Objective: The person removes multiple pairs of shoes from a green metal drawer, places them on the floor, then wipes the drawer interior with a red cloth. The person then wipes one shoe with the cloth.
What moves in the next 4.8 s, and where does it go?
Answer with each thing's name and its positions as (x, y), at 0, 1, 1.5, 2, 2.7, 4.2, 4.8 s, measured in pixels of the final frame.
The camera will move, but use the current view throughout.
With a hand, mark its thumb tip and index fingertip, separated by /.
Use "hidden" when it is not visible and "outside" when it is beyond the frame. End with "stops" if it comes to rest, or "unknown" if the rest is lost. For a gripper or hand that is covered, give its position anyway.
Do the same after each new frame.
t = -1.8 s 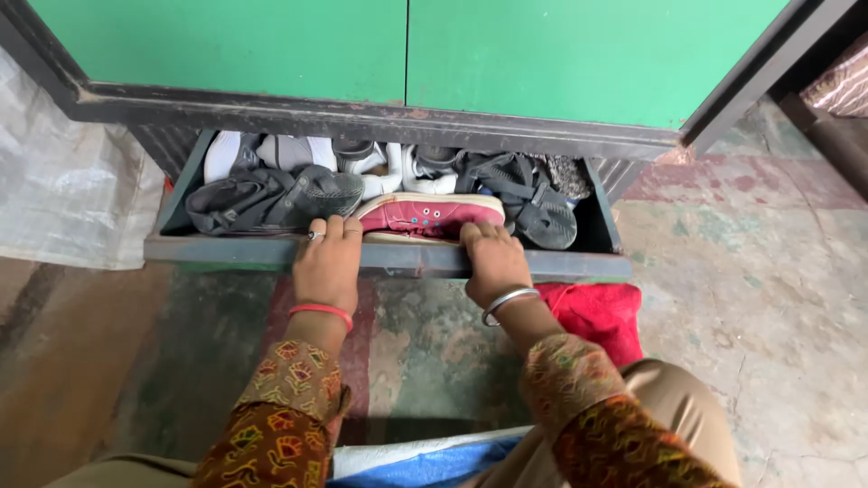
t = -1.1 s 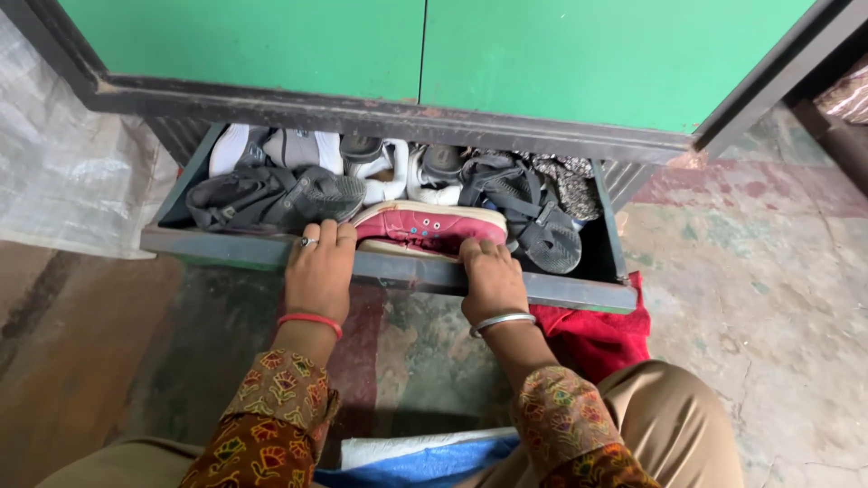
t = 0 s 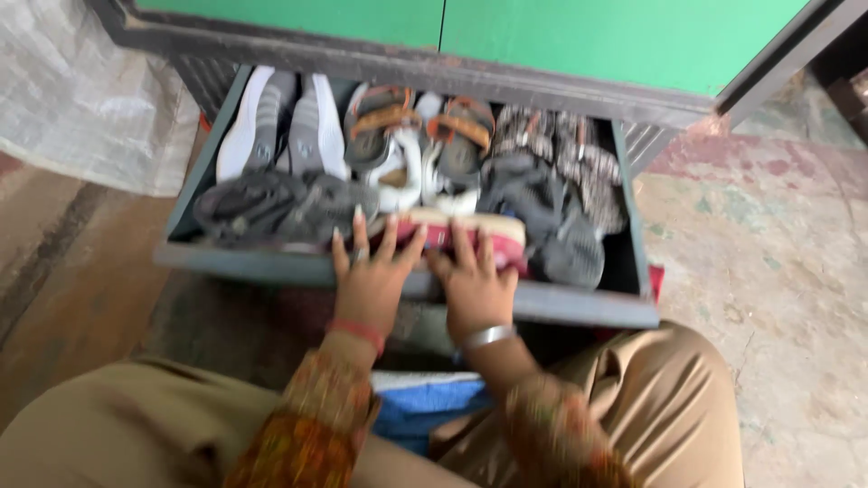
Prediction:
green metal drawer: (411, 210) (425, 225) (423, 221) (417, 225) stops
grey sneaker with white sole: (255, 125) (255, 125) (255, 125) (255, 125) (255, 125) (255, 125) (176, 90)
grey sneaker with white sole: (315, 127) (315, 127) (315, 127) (315, 127) (315, 127) (315, 127) (225, 90)
left hand: (404, 264)/(423, 230) (386, 301)/(415, 240) (384, 295)/(409, 235) (382, 305)/(407, 242) (403, 310)/(434, 247) (288, 191)/(270, 168) (275, 188)/(275, 187)
right hand: (459, 290)/(431, 254) (440, 311)/(419, 256) (434, 311)/(402, 252) (436, 316)/(404, 258) (489, 319)/(442, 256) (280, 185)/(261, 161) (287, 183)/(291, 176)

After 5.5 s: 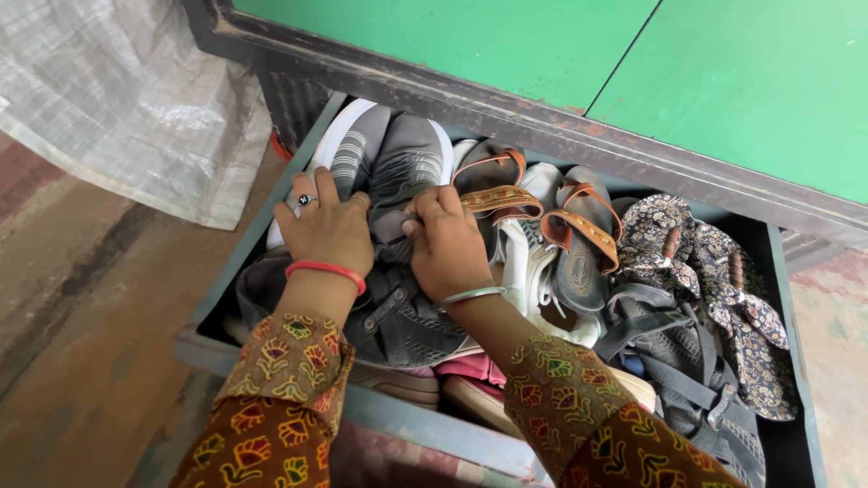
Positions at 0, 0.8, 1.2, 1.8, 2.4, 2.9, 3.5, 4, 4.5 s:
black strap sandal: (377, 316) (377, 316) (377, 316) (377, 316) (339, 325) (331, 304) (125, 272) (103, 304) (127, 290)
grey sneaker with white sole: (336, 163) (324, 154) (328, 153) (321, 158) (315, 173) stops
grey sneaker with white sole: (410, 176) (399, 178) (398, 181) (401, 200) (387, 200) stops
left hand: (354, 222)/(364, 203) (340, 246)/(348, 212) (328, 213)/(335, 211) (296, 203)/(332, 190) (321, 277)/(311, 247) (324, 281)/(275, 201) (158, 285)/(118, 263) (95, 302)/(59, 277) (179, 304)/(177, 283)
right hand: (409, 227)/(411, 212) (380, 269)/(383, 222) (386, 256)/(405, 219) (411, 255)/(435, 242) (376, 326)/(362, 265) (367, 311)/(376, 248) (160, 330)/(184, 279) (149, 412)/(142, 328) (207, 393)/(178, 314)

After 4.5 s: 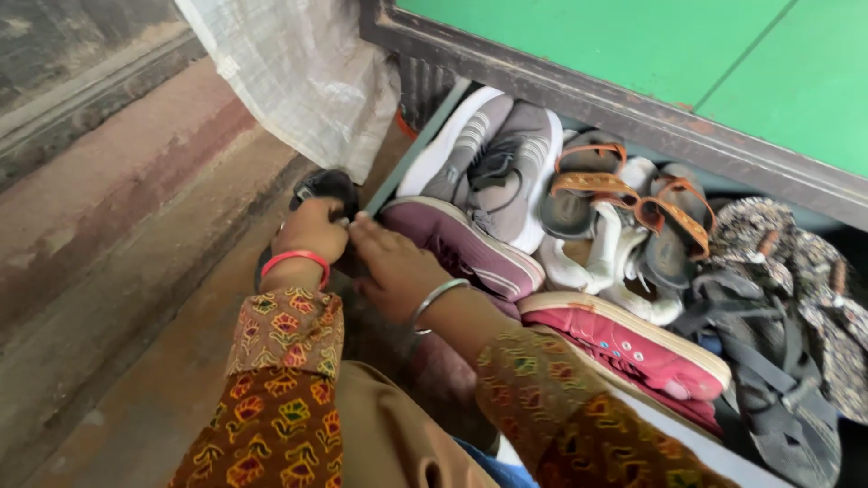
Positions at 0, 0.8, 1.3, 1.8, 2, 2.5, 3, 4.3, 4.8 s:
black strap sandal: (320, 203) (308, 232) stops
purple sneaker: (464, 247) (464, 247) (441, 233) (434, 231) (437, 227) (432, 180) (227, 220) (244, 227) (244, 227)
purple sneaker: (501, 303) (501, 303) (501, 303) (501, 303) (501, 303) (501, 303) (501, 303) (437, 291) (464, 297)
left hand: (346, 223)/(342, 209) (521, 354)/(521, 312) (454, 289)/(462, 252) (446, 287)/(455, 232) (453, 283)/(465, 209) (436, 187)/(378, 158) (202, 222)/(194, 213) (439, 293)/(444, 269) (456, 288)/(449, 256)
right hand: (363, 286)/(353, 224) (557, 361)/(563, 301) (472, 311)/(479, 262) (487, 273)/(484, 236) (497, 258)/(487, 233) (474, 183)/(467, 166) (250, 233)/(257, 221) (457, 292)/(455, 281) (481, 298)/(477, 294)

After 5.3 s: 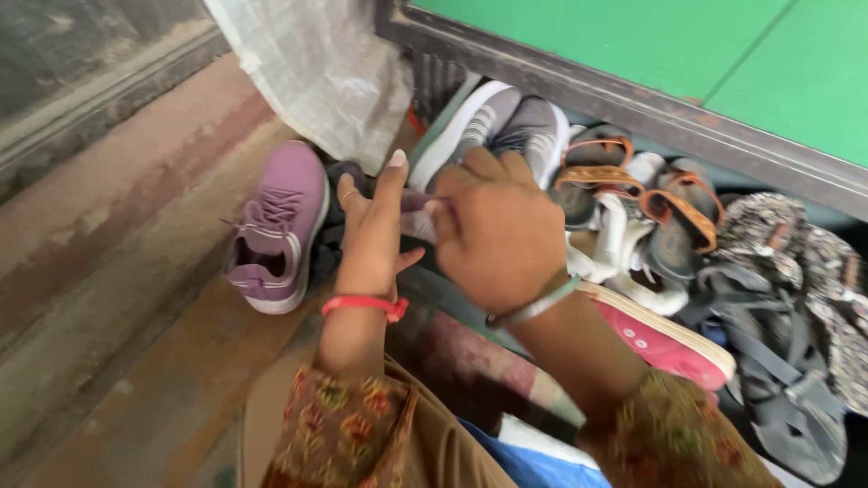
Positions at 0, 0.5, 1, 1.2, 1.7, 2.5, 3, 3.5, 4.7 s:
purple sneaker: (418, 214) (161, 246) (163, 274) (177, 300) (155, 328) outside stops
red canvas sneaker: (651, 339) (651, 339) (651, 339) (651, 339) (651, 339) (651, 339) (585, 332) stops
left hand: (400, 156)/(344, 167) (210, 267)/(138, 266) (199, 271)/(167, 280) (229, 262)/(199, 277) (276, 236)/(183, 266) (560, 289)/(545, 242) (532, 319)/(511, 265) (567, 306)/(525, 270) (565, 340)/(528, 269)
right hand: (434, 208)/(442, 197) (260, 272)/(246, 265) (288, 299)/(266, 296) (303, 310)/(282, 312) (296, 314)/(285, 319) (599, 304)/(586, 276) (593, 368)/(604, 292) (578, 349)/(583, 277) (603, 347)/(586, 277)

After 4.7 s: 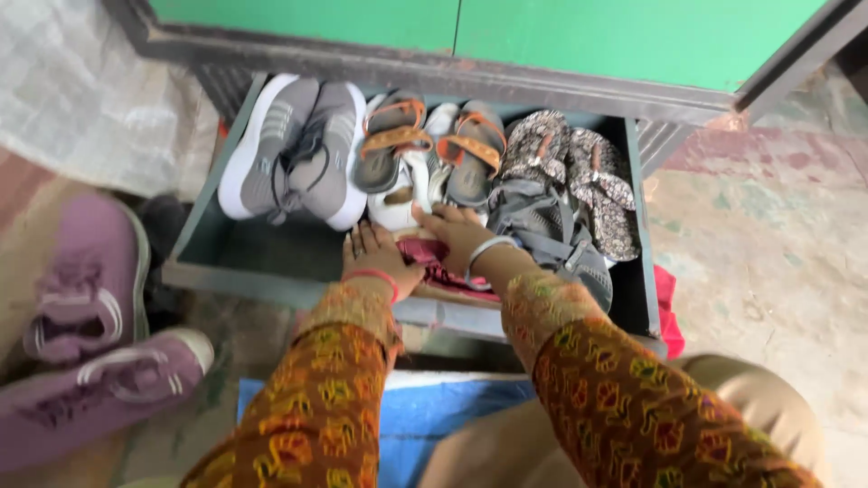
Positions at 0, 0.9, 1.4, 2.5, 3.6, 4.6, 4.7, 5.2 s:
red canvas sneaker: (431, 258) (440, 253) (430, 242) (261, 225) (96, 262) (120, 276) stops
grey sneaker with white sole: (267, 146) (267, 146) (267, 146) (267, 146) (267, 146) (267, 146) (267, 146) (272, 124)
grey sneaker with white sole: (330, 155) (330, 155) (330, 155) (330, 155) (330, 155) (330, 155) (330, 155) (328, 126)
left hand: (420, 267)/(371, 220) (427, 259)/(388, 220) (411, 254)/(386, 223) (190, 165)/(163, 176) (140, 250)/(121, 238) (343, 215)/(318, 154) (319, 206)/(317, 154) (291, 183)/(300, 148)
right hand: (449, 261)/(415, 208) (448, 256)/(417, 197) (442, 264)/(421, 195) (271, 203)/(294, 214) (149, 291)/(141, 254) (350, 220)/(329, 151) (343, 207)/(318, 136) (326, 209)/(327, 177)

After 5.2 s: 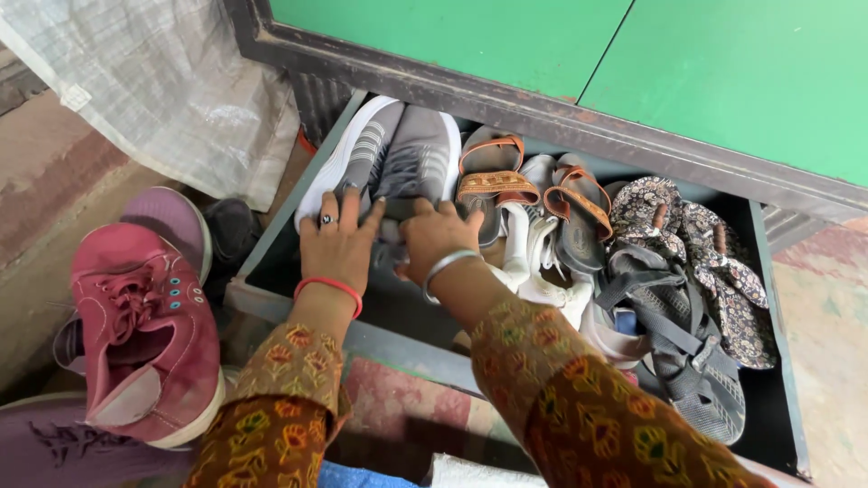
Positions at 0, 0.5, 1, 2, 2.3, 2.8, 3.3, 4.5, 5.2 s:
grey sneaker with white sole: (350, 165) (349, 169) (398, 253) outside outside (850, 355) outside (865, 420) (865, 420)
grey sneaker with white sole: (416, 179) (416, 207) (494, 195) outside outside outside outside outside outside
orange-strap sandal: (491, 182) (491, 182) hidden hidden hidden hidden hidden (480, 206) (603, 206)
orange-strap sandal: (580, 213) (580, 213) (580, 213) (580, 213) (580, 213) (580, 213) (580, 213) (579, 219) (675, 245)
left hand: (360, 238)/(380, 199) (347, 236)/(357, 211) (435, 255)/(391, 214) outside outside outside outside (524, 314)/(508, 233) (655, 298)/(667, 245)
right hand: (401, 280)/(406, 240) (415, 277)/(415, 242) (491, 200)/(502, 184) outside outside outside outside (550, 303)/(543, 240) (669, 309)/(670, 246)

